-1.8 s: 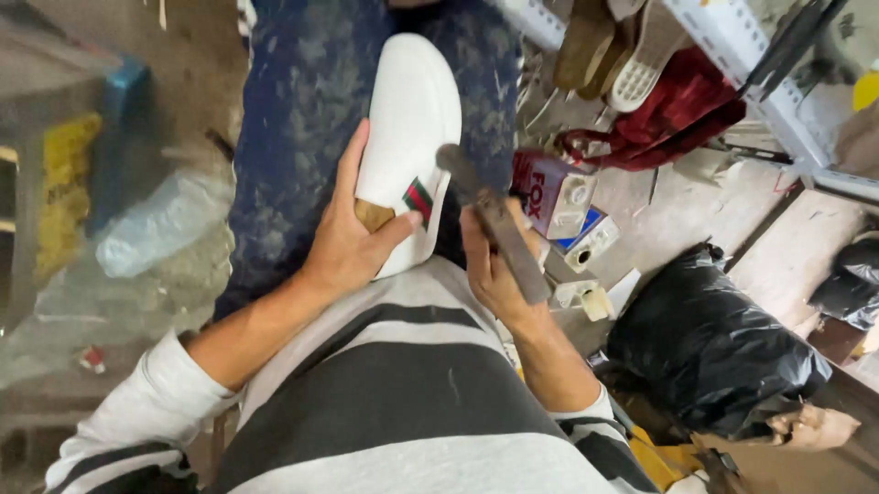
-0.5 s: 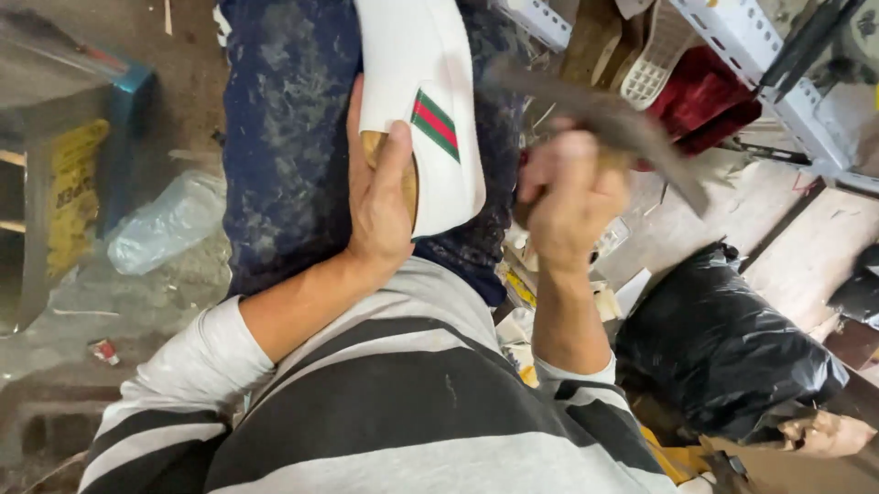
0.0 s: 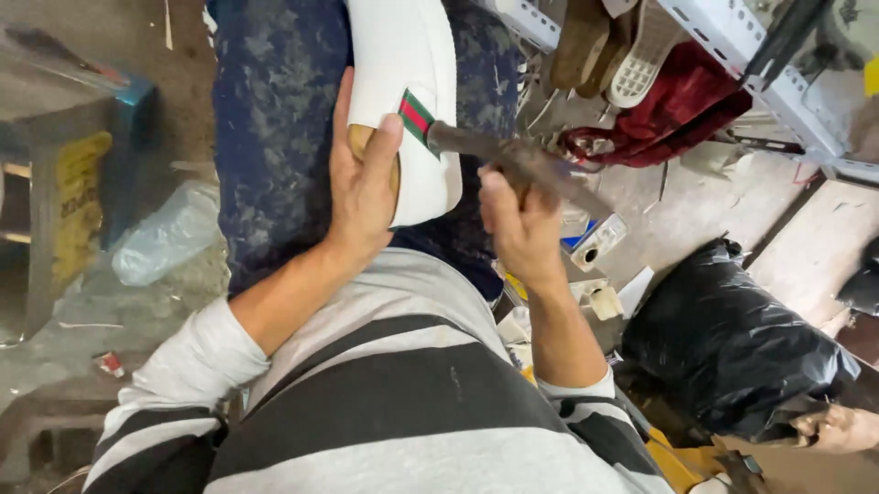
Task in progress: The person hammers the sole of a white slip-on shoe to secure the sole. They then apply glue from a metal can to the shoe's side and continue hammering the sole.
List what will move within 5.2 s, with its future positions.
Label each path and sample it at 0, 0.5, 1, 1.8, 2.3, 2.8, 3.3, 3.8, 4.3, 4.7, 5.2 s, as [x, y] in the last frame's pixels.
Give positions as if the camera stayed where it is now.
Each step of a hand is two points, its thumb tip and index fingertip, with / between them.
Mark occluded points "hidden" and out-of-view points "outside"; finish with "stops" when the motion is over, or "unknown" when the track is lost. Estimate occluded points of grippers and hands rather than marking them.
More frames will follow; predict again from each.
white slip-on shoe with green-red stripe: [405, 99] [291, 184] [386, 87] [398, 80] [403, 74] [399, 89] [400, 91] [444, 119] [444, 104] [446, 108] [430, 122]
hammer with wooden handle: [522, 165] [475, 222] [548, 206] [583, 155] [517, 219] [445, 212] [513, 205] [577, 176] [600, 181] [487, 184] [601, 167]
left hand: [392, 122]/[345, 74] [401, 311]/[158, 212] [384, 136]/[303, 58] [378, 82]/[323, 32] [393, 74]/[344, 49] [365, 76]/[379, 74] [372, 68]/[368, 74] [420, 210]/[421, 176] [431, 136]/[423, 94] [419, 115]/[412, 72] [362, 101]/[346, 57]
right hand: [500, 169]/[508, 208] [463, 253]/[474, 287] [537, 235]/[534, 249] [556, 169]/[542, 169] [507, 219]/[493, 231] [501, 233]/[504, 214] [515, 217]/[519, 208] [559, 183]/[527, 212] [539, 194]/[521, 214] [481, 184]/[491, 169] [590, 190]/[567, 186]

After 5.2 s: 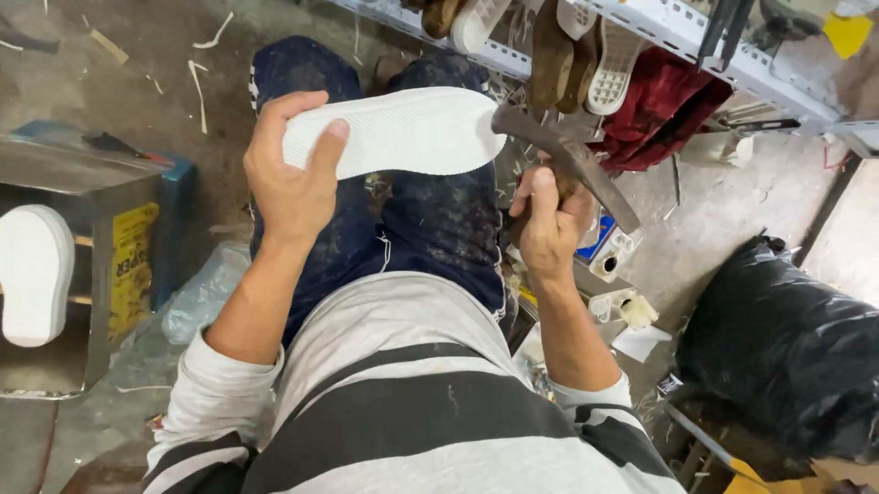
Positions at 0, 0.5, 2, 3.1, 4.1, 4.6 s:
white slip-on shoe with green-red stripe: [391, 133] [381, 103] [402, 214] [553, 229] [494, 214] [459, 212]
hammer with wooden handle: [566, 158] [521, 161] [472, 284] stops
small cream plastic container: [639, 312] [639, 312] [639, 312] [644, 318] [818, 111] hidden
left hand: [336, 127]/[320, 96] [322, 96]/[306, 81] [346, 252]/[323, 180] [526, 229]/[538, 191] [458, 231]/[461, 167] [425, 257]/[430, 180]
right hand: [545, 170]/[527, 173] [499, 169]/[494, 179] [597, 264]/[591, 270] [656, 318]/[646, 329] [876, 122]/[827, 115] [593, 189]/[584, 184]

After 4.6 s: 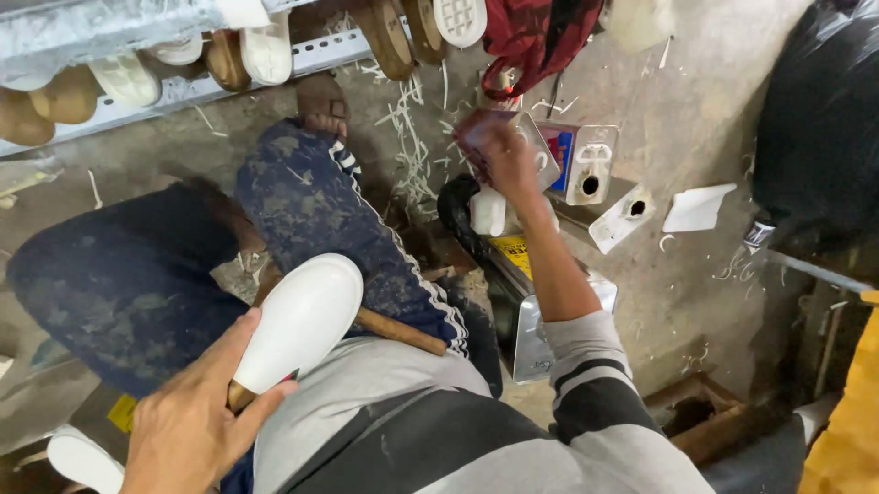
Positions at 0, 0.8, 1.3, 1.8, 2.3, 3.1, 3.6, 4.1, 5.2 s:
white slip-on shoe with green-red stripe: [295, 327] [310, 342] [296, 360] [247, 375] [121, 406] [225, 420] [270, 492] [283, 340] [360, 338]
hammer with wooden handle: [391, 329] [391, 329] [391, 329] [391, 329] [422, 323] [453, 311] stops
left hand: [287, 387]/[254, 307] [315, 346]/[297, 279] [296, 383]/[269, 309] [216, 446]/[168, 391] outside/[30, 469] outside/[161, 450] [211, 487]/[216, 434] [236, 440]/[193, 367] [287, 263]/[290, 264]
right hand: [500, 139]/[488, 138] [384, 224]/[385, 219] [396, 226]/[399, 230] [416, 214]/[412, 202] [412, 374]/[439, 348] [288, 47]/[306, 78] [298, 74]/[320, 92] [286, 234]/[278, 185] [321, 292]/[325, 248]

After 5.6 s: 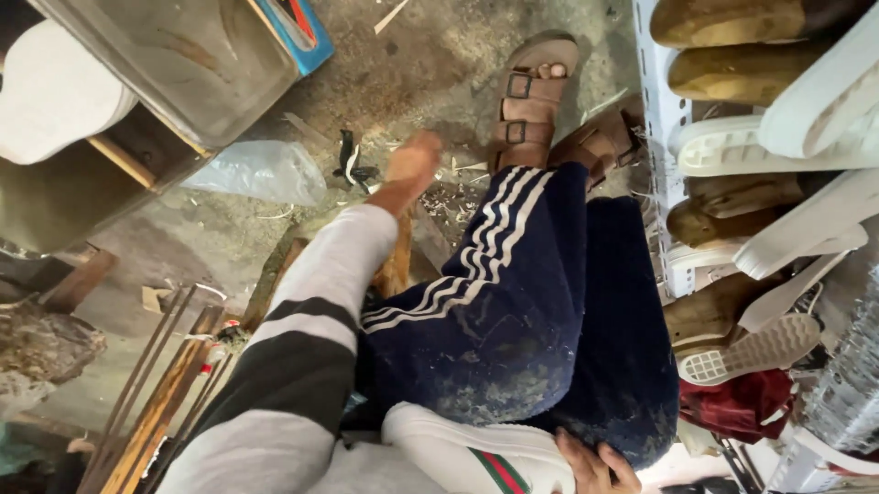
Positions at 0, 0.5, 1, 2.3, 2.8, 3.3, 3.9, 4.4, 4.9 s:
white slip-on shoe with green-red stripe: [478, 453] [467, 453] [462, 443] [496, 430] [496, 445] stops
metal Fox glue can with blue-white label: [520, 423] [520, 423] [520, 423] [520, 423] [520, 423] [535, 421] outside outside outside
thin white applicator strip: [391, 15] [391, 15] outside hidden hidden hidden outside outside outside
left hand: [426, 153]/[433, 148] [444, 121]/[446, 109] [397, 29]/[387, 14] outside/[496, 482] unknown
right hand: [559, 480]/[563, 429] [549, 488]/[558, 432] [549, 469]/[552, 427] outside [506, 436]/[497, 440] [525, 408]/[511, 419] outside outside outside

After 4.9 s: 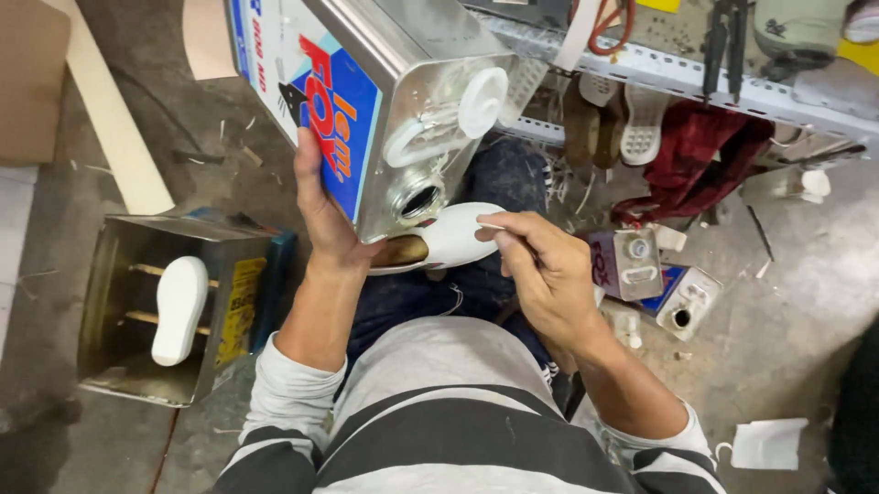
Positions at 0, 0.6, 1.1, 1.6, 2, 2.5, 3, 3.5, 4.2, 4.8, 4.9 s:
white slip-on shoe with green-red stripe: [439, 237] [439, 237] [439, 237] [439, 237] [439, 237] [439, 237] [439, 237] [439, 237] [439, 237] [406, 183] [392, 196]
metal Fox glue can with blue-white label: [378, 103] [341, 105] [350, 108] [365, 119] [371, 122] [395, 110] [607, 168] [596, 220] [554, 199] stops
thin white applicator strip: [492, 226] [426, 188] [418, 190] [428, 195] [429, 178] [543, 167] [756, 123] [665, 204] [626, 239] [582, 251] [573, 242]
left hand: [288, 122]/[343, 102] [245, 128]/[291, 100] [254, 124]/[294, 99] [277, 131]/[315, 105] [285, 135]/[336, 98] [305, 115]/[360, 93] [562, 117]/[578, 161] [589, 135]/[559, 163] [531, 130]/[517, 133] [370, 137]/[409, 129] [332, 158]/[385, 134]
right hand: [505, 234]/[485, 221] [439, 192]/[432, 184] [426, 192]/[428, 188] [420, 186]/[418, 184] [432, 175]/[435, 183] [563, 168]/[556, 171] [758, 128]/[742, 138] [646, 228]/[643, 229] [621, 243]/[619, 248] [633, 220]/[630, 215] [620, 227]/[620, 217]

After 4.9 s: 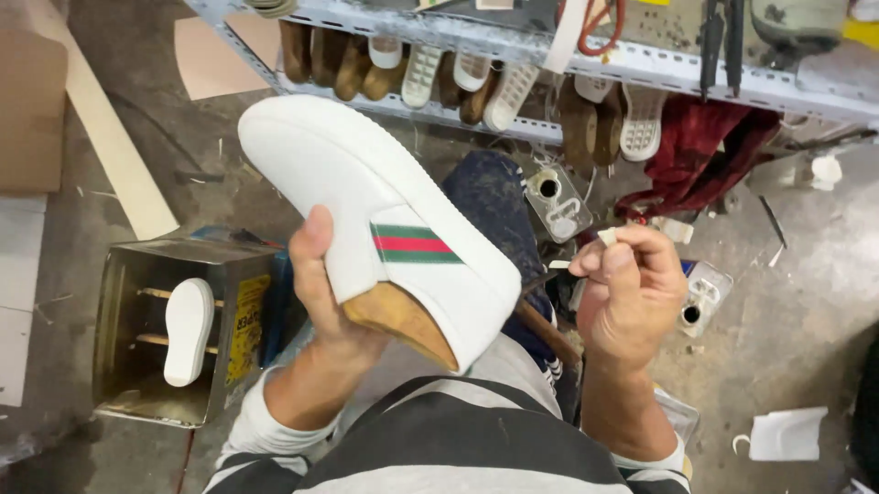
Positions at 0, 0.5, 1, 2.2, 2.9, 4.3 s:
white slip-on shoe with green-red stripe: [382, 226] [298, 263] [293, 270] [293, 262] [285, 265] [326, 268]
thin white applicator strip: [570, 261] [436, 284] [430, 280] [414, 284] [410, 286] [462, 269]
left hand: [313, 203]/[369, 168] [288, 301]/[316, 226] [296, 312]/[320, 234] [305, 307]/[324, 244] [296, 309]/[298, 233] [336, 307]/[341, 241]
right hand: [618, 245]/[618, 234] [451, 287]/[459, 285] [443, 284]/[454, 284] [418, 286]/[426, 291] [419, 287]/[427, 296] [480, 279]/[483, 270]

